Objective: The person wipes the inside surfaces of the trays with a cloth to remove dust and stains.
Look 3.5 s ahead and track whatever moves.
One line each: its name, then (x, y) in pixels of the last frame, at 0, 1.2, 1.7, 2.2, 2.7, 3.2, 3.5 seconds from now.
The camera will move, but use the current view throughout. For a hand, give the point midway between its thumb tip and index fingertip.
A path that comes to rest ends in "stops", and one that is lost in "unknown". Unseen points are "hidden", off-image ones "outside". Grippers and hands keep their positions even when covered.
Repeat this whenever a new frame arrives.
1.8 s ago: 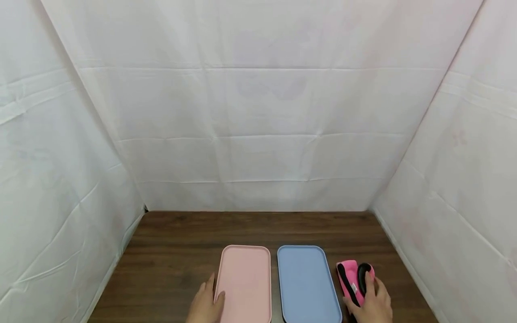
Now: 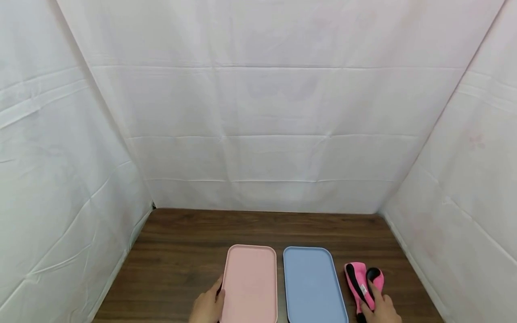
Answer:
pink cloth with black trim: (363, 285) (313, 267) (288, 268) (277, 263) (272, 260) (269, 262) (268, 263)
left hand: (227, 278) (227, 277) (228, 277) (228, 275) (230, 271) (231, 266) (231, 265)
right hand: (364, 288) (316, 266) (292, 266) (281, 263) (275, 259) (270, 260) (270, 262)

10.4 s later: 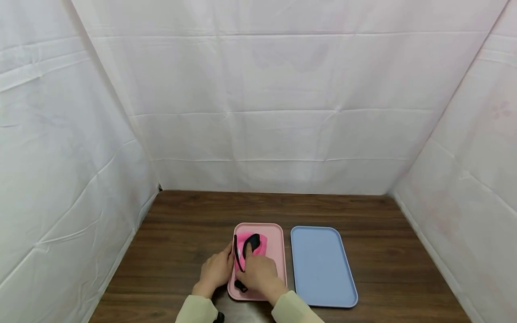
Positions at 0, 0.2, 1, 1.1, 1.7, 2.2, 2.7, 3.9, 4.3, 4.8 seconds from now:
pink cloth with black trim: (249, 256) (248, 258) (248, 262) (249, 262) (254, 263) (259, 264) (263, 266) (270, 259) (270, 255) (270, 249)
right hand: (247, 254) (246, 256) (246, 261) (248, 262) (254, 264) (260, 266) (264, 267) (271, 259) (272, 255) (272, 249)

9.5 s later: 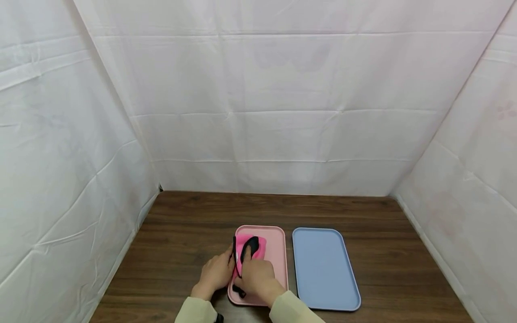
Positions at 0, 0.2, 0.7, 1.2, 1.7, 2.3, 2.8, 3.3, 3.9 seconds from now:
pink cloth with black trim: (248, 259) (248, 261) (248, 264) (249, 266) (249, 266) (250, 266) (253, 267) (256, 268) (261, 268)
right hand: (246, 259) (246, 261) (246, 264) (245, 267) (246, 270) (250, 271) (253, 272) (258, 273) (263, 272)

